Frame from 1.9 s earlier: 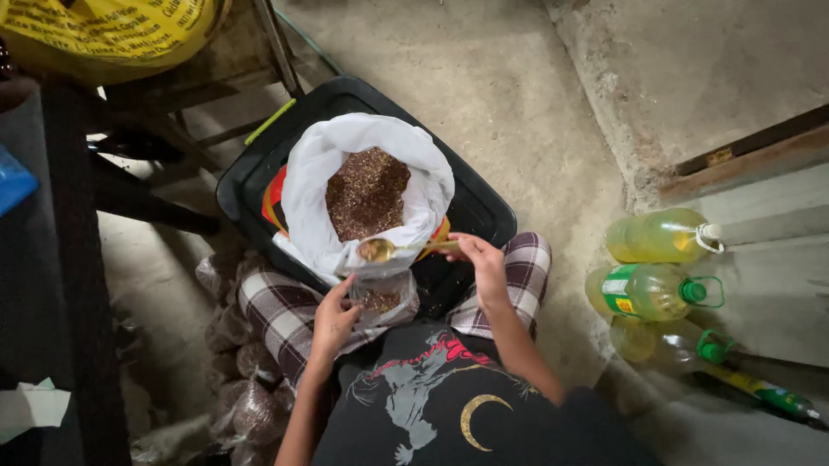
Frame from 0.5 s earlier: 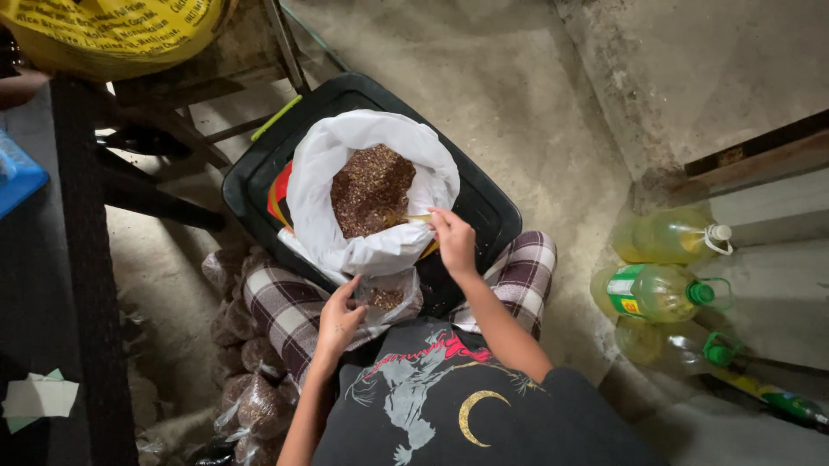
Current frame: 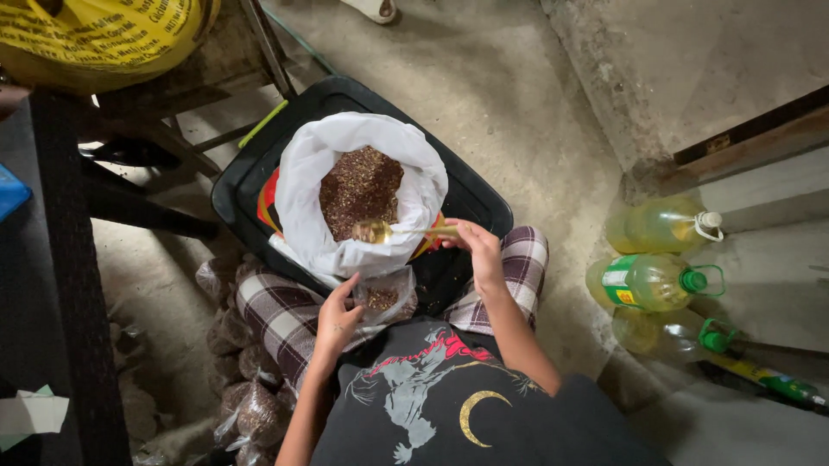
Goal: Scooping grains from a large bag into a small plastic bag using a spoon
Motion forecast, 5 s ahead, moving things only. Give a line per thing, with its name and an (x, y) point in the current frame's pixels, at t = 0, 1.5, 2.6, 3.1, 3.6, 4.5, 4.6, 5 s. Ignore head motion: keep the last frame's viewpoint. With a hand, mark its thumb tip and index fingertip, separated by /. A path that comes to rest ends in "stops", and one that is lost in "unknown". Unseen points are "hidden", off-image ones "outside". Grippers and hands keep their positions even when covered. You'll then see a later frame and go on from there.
gold spoon: (402, 232) (406, 213) (403, 254) (394, 224) (407, 215) (402, 249) (397, 223) (400, 221)
right hand: (460, 224)/(447, 218) (431, 211)/(428, 205) (437, 242)/(427, 235) (395, 231)/(389, 223) (451, 213)/(443, 206) (437, 236)/(426, 227) (434, 223)/(426, 213) (403, 233)/(398, 223)

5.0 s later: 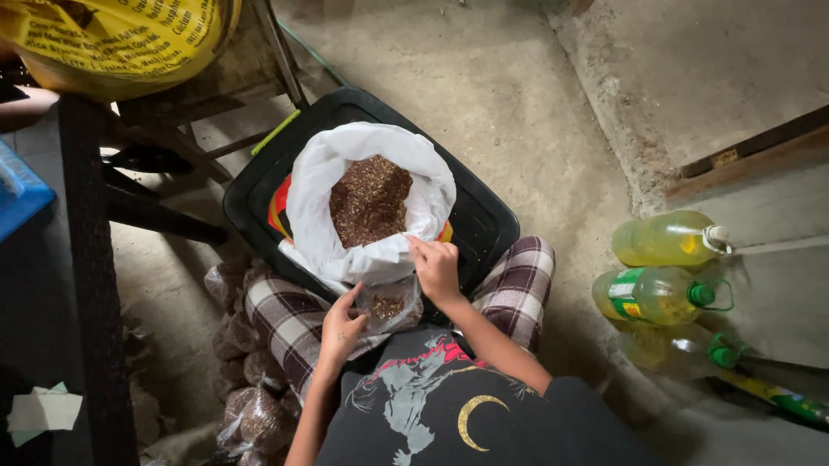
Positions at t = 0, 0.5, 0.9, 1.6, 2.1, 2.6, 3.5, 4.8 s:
gold spoon: (408, 237) (412, 238) (421, 280) (409, 234) (410, 231) (405, 297) (397, 232) (409, 235)
right hand: (410, 248)/(405, 238) (458, 242)/(448, 234) (465, 268)/(456, 262) (416, 243)/(409, 234) (462, 237)/(452, 228) (429, 289)/(422, 282) (417, 231)/(413, 224) (453, 240)/(443, 230)

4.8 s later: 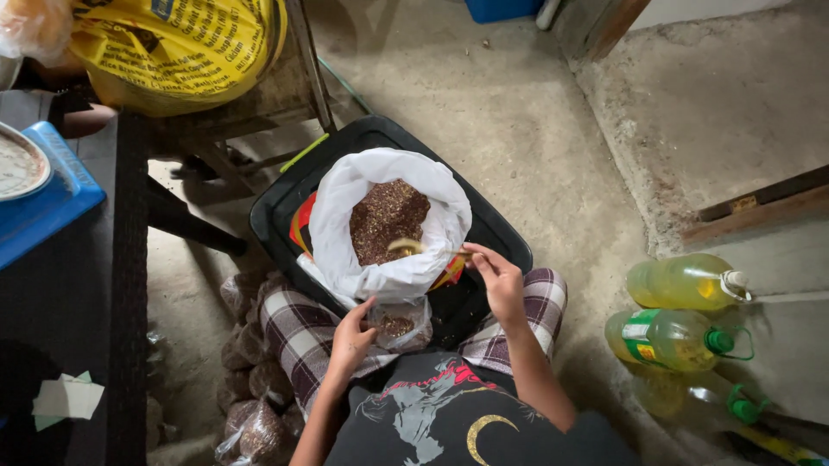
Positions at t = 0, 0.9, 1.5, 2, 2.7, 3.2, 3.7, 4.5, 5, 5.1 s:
gold spoon: (429, 249) (427, 253) (429, 277) (429, 245) (438, 257) (429, 284) (426, 247) (437, 255) (430, 280) (433, 257)
right hand: (471, 256)/(462, 246) (476, 252)/(468, 243) (466, 279)/(458, 267) (434, 258)/(428, 246) (490, 260)/(483, 251) (465, 284)/(455, 270) (429, 257)/(425, 247) (492, 253)/(481, 245) (469, 274)/(458, 266) (476, 254)/(468, 246)

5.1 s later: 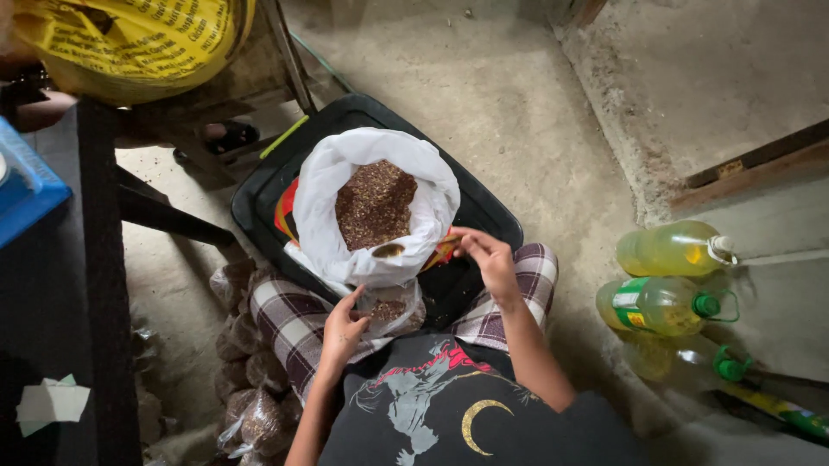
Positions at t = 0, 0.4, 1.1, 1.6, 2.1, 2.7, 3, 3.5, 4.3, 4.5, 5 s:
gold spoon: (414, 245) (420, 225) (415, 237) (412, 267) (415, 235) (418, 237) (415, 267) (418, 217) (424, 235) (424, 250) (421, 240)
right hand: (458, 239)/(449, 231) (422, 232)/(422, 222) (471, 229)/(461, 222) (450, 260)/(441, 252) (422, 244)/(420, 236) (474, 236)/(463, 227) (466, 253)/(452, 245) (452, 225)/(447, 215) (480, 235)/(468, 227) (484, 245)/(471, 238) (471, 236)/(460, 226)

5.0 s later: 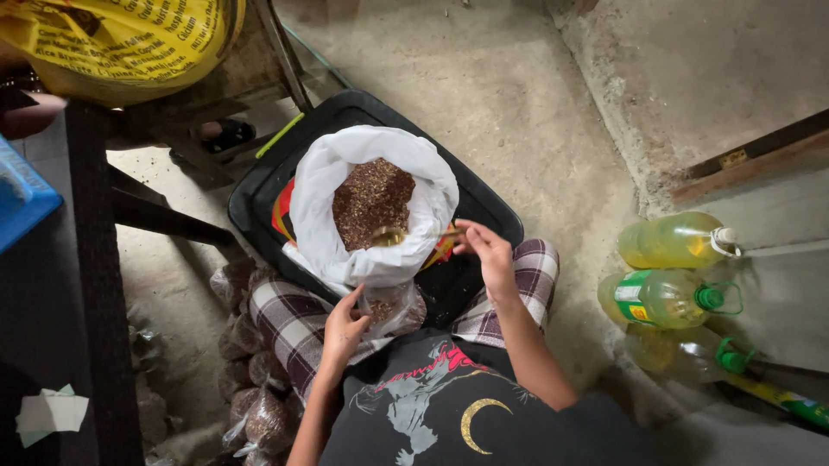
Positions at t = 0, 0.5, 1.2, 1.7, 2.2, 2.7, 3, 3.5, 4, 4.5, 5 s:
gold spoon: (417, 234) (423, 227) (416, 264) (416, 219) (410, 229) (425, 241) (412, 281) (415, 222) (413, 231) (418, 244) (405, 266)
right hand: (468, 230)/(456, 220) (442, 220)/(433, 218) (469, 248)/(456, 244) (466, 213)/(453, 208) (443, 222)/(434, 221) (482, 239)/(468, 233) (449, 267)/(436, 263) (448, 224)/(437, 218) (449, 226)/(440, 222) (479, 240)/(465, 235) (448, 252)/(434, 250)

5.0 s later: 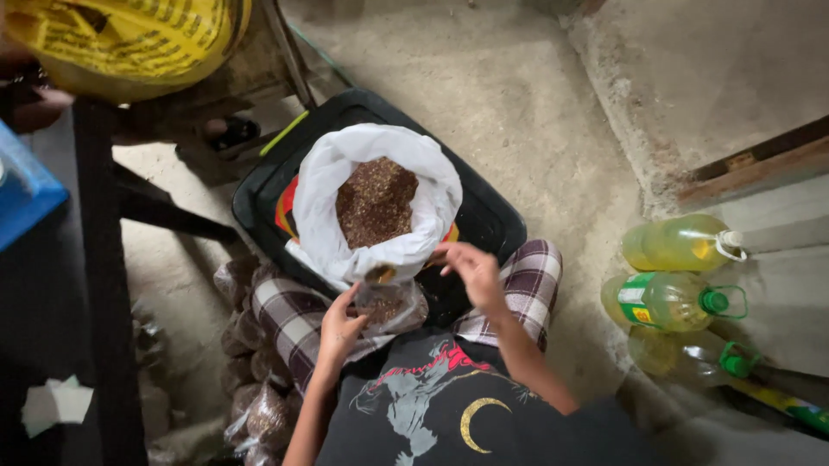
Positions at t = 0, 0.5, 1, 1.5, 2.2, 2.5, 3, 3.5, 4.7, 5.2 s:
gold spoon: (405, 265) (414, 236) (418, 225) (405, 279) (401, 226) (407, 231) (413, 266) (404, 253) (420, 237) (406, 282)
right hand: (448, 252)/(434, 249) (430, 230)/(423, 226) (473, 222)/(460, 215) (437, 273)/(426, 265) (409, 236)/(403, 225) (452, 226)/(444, 220) (467, 256)/(454, 247) (451, 246)/(439, 239) (472, 236)/(462, 228) (446, 273)/(435, 265)

